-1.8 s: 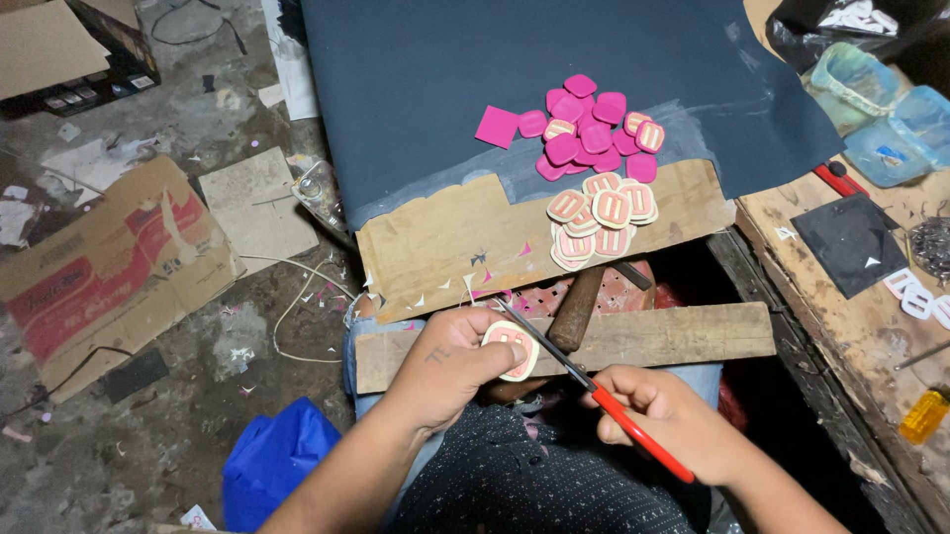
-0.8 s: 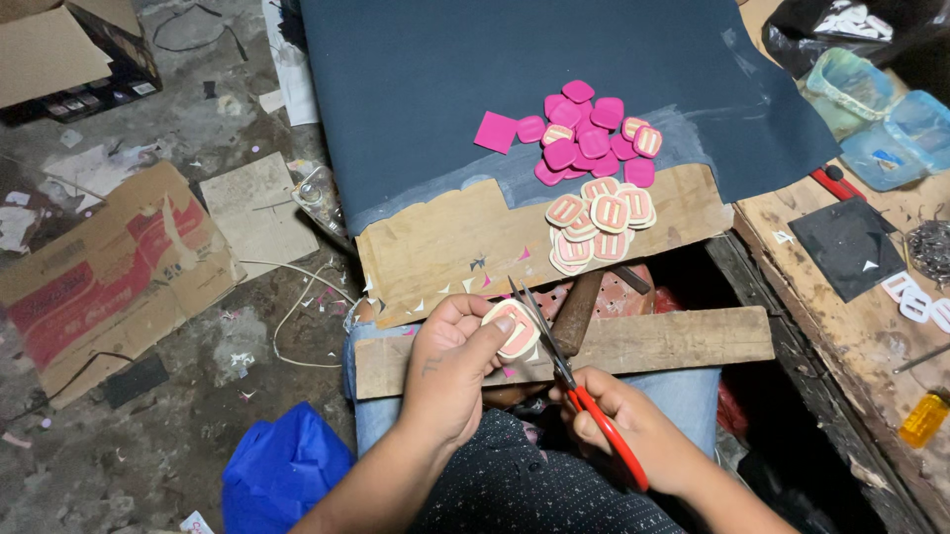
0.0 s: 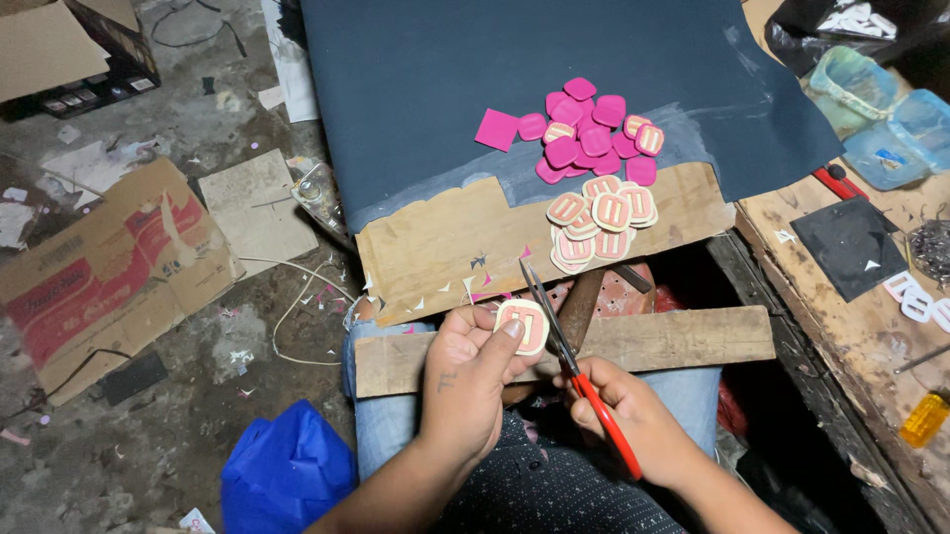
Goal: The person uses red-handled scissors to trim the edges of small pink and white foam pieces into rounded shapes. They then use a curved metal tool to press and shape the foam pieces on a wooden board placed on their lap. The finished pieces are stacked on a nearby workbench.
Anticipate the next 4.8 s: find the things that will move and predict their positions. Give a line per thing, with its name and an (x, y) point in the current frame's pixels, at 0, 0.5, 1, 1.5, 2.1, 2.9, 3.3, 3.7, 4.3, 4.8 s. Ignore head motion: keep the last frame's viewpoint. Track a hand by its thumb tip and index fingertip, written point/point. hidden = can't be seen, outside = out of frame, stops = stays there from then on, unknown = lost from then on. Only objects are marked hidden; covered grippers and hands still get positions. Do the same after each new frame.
red-handled scissors: (579, 380) (583, 375) (580, 379) (588, 378) (626, 341) (609, 351) (608, 350) (611, 316) (555, 352) (554, 363)
rounded pink and white foam piece: (521, 326) (518, 323) (523, 326) (524, 319) (595, 212) stops
squarish pink and white foam piece: (497, 128) (497, 128) (497, 128) (497, 128) (497, 128) (504, 130) (500, 131) (574, 318) (504, 318) (509, 327)
left hand: (511, 324)/(503, 317) (509, 320)/(506, 308) (513, 324)/(510, 317) (515, 317)/(509, 306) (553, 192)/(549, 172) (507, 153)/(506, 102) (492, 137)/(494, 123) (530, 325)/(553, 313) (506, 308)/(522, 304) (511, 319)/(531, 314)
right hand: (571, 407)/(559, 388) (582, 404)/(562, 387) (570, 408)/(563, 390) (585, 408)/(579, 398) (617, 362)/(605, 364) (586, 364)/(583, 359) (585, 362)/(583, 357) (586, 348)/(580, 334) (546, 374)/(535, 353) (547, 389)/(536, 372)

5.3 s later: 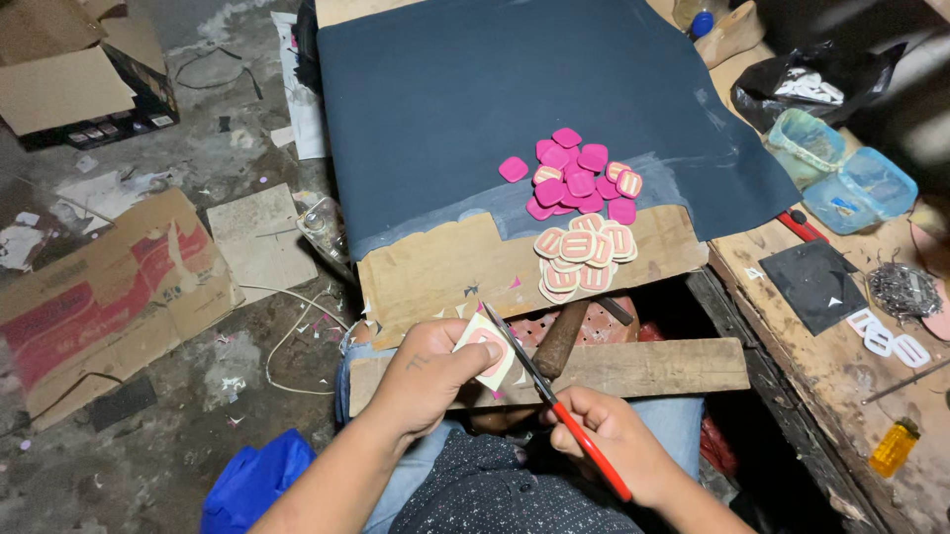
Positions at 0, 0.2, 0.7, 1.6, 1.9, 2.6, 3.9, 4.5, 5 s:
left hand: (495, 351)/(512, 352) (493, 359)/(513, 355) (487, 336)/(494, 328) (511, 347)/(528, 343) (507, 359)/(520, 359) (500, 336)/(520, 326) (509, 359)/(530, 343) (497, 351)/(506, 334) (512, 359)/(527, 340)
right hand: (551, 434)/(550, 427) (556, 444)/(557, 437) (553, 441)/(555, 434) (543, 415)/(537, 405) (557, 435)/(559, 428) (552, 437)/(556, 425) (553, 431)/(553, 422) (555, 440)/(556, 431) (548, 433)/(541, 416)

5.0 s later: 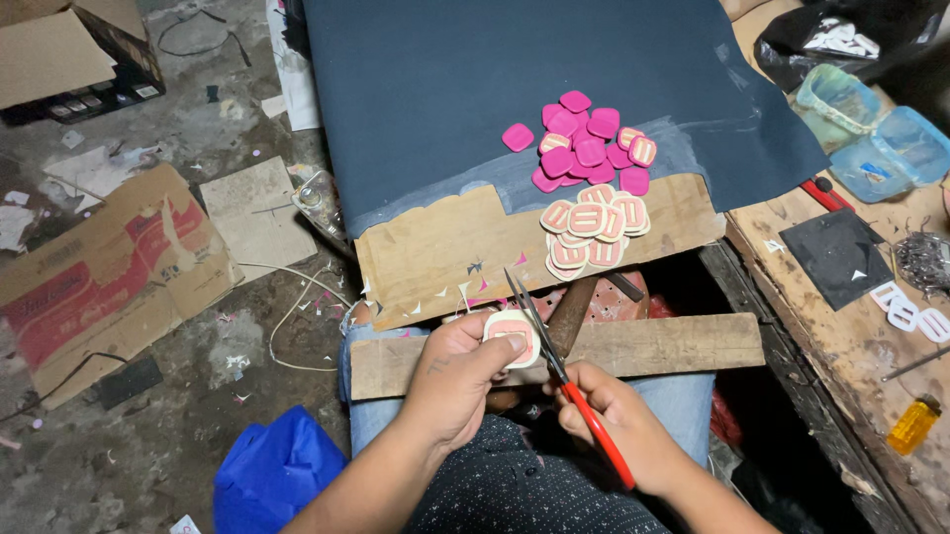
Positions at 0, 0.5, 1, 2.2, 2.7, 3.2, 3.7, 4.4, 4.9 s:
red-handled scissors: (567, 386) (579, 400) (572, 396) (589, 400) (580, 405) (588, 413) (720, 236) (743, 194) (743, 194)
squarish pink and white foam piece: (511, 338) (496, 348) (505, 333) (495, 354) (505, 358) (499, 363) (454, 368) (460, 352) (523, 350)
left hand: (520, 342)/(536, 321) (500, 355)/(521, 349) (512, 337)/(530, 317) (504, 361)/(508, 344) (515, 367)/(530, 355) (507, 371)/(523, 361) (459, 368)/(456, 355) (459, 361)/(461, 348) (519, 367)/(527, 350)
right hand: (558, 413)/(550, 395) (576, 437)/(578, 426) (568, 424)/(556, 410) (587, 439)/(589, 428) (577, 441)/(577, 428) (589, 448)/(589, 438) (715, 262)/(749, 251) (649, 250)/(649, 248) (543, 354)/(543, 345)

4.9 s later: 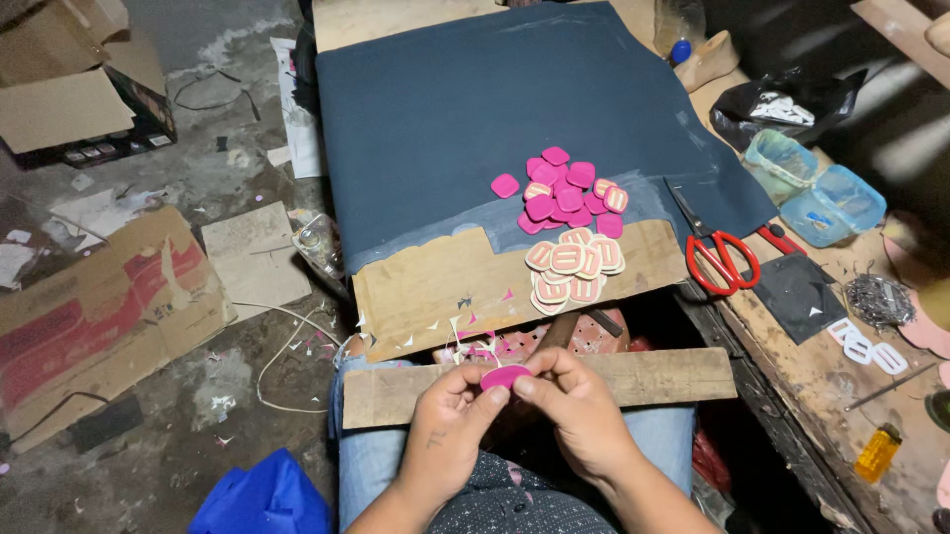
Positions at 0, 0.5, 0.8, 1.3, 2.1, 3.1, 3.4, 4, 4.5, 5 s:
squarish pink and white foam piece: (506, 378) (508, 401) (504, 403) (502, 386) (504, 391) (500, 407) (507, 398) (501, 394) (500, 393) (501, 409)
left hand: (502, 394)/(510, 378) (506, 402)/(513, 396) (508, 403)/(507, 395) (510, 392)/(512, 387) (508, 403)/(510, 389) (505, 422)/(508, 418) (511, 406)/(510, 394) (507, 393)/(508, 388) (508, 398)/(509, 388) (511, 416)/(512, 412)
right hand: (526, 383)/(526, 375) (535, 387)/(528, 388) (529, 390)/(524, 389) (528, 385)/(525, 378) (537, 385)/(535, 389) (524, 398)/(520, 399) (542, 382)/(534, 391) (535, 390)/(530, 381) (534, 389)/(524, 380) (530, 401)/(520, 403)

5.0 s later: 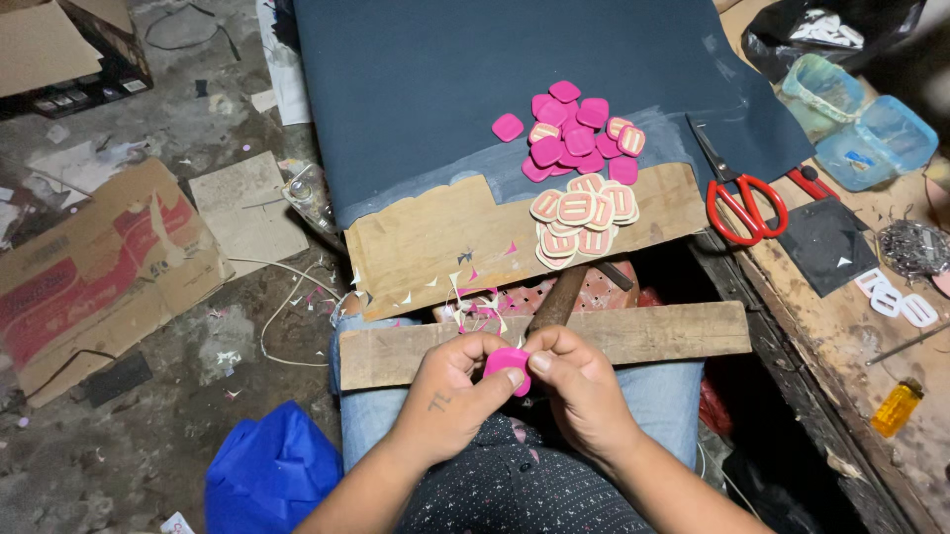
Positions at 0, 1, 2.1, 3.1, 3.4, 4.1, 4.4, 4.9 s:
squarish pink and white foam piece: (508, 369) (425, 348) (364, 353) (377, 277) (267, 356) (368, 351) (361, 355) (411, 431)
wooden-handled hammer with curved metal head: (560, 300) (553, 315) (651, 328) (661, 343) (575, 327) (542, 279) stops
left hand: (518, 377)/(519, 372) (423, 337)/(431, 327) (365, 352)/(367, 337) (363, 276)/(383, 267) (258, 354)/(262, 350) (362, 348)/(371, 345) (358, 353)/(365, 350) (394, 430)/(405, 412)
right hand: (538, 360)/(527, 363) (536, 359)/(529, 297) (646, 307)/(684, 294) (578, 353)/(591, 354) (556, 357)/(567, 335) (542, 290)/(563, 261) (486, 303)/(485, 279) (362, 341)/(333, 291)

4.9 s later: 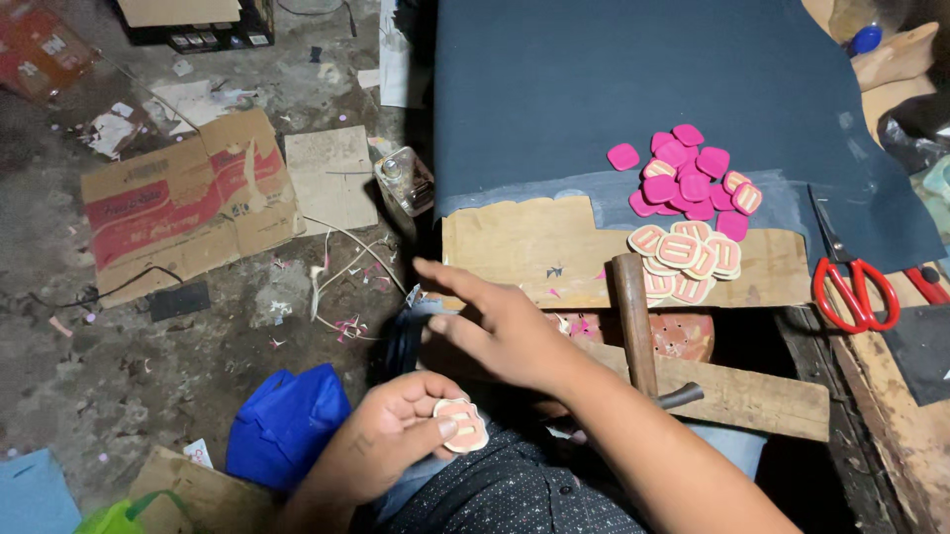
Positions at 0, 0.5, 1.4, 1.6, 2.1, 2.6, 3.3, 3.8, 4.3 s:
squarish pink and white foam piece: (462, 426) (435, 333) (439, 331) (439, 330) (441, 334) stops
wooden-handled hammer with curved metal head: (635, 326) (636, 317) (546, 288) (489, 235) (446, 231) (441, 242) (439, 234) (451, 252) (419, 236)
left hand: (446, 420)/(459, 405) (432, 333)/(440, 320) (438, 326)/(439, 316) (436, 330)/(438, 320) (436, 332)/(434, 323) (436, 332)/(430, 328) (432, 331)/(431, 326) (432, 330)/(425, 325) (432, 332)/(424, 332)
right hand: (445, 327)/(430, 273) (633, 372)/(662, 349) (528, 347)/(532, 308) (488, 303)/(504, 274) (473, 301)/(487, 271) (465, 314)/(485, 281) (460, 307)/(479, 274) (473, 324)/(492, 293) (458, 309)/(466, 273)

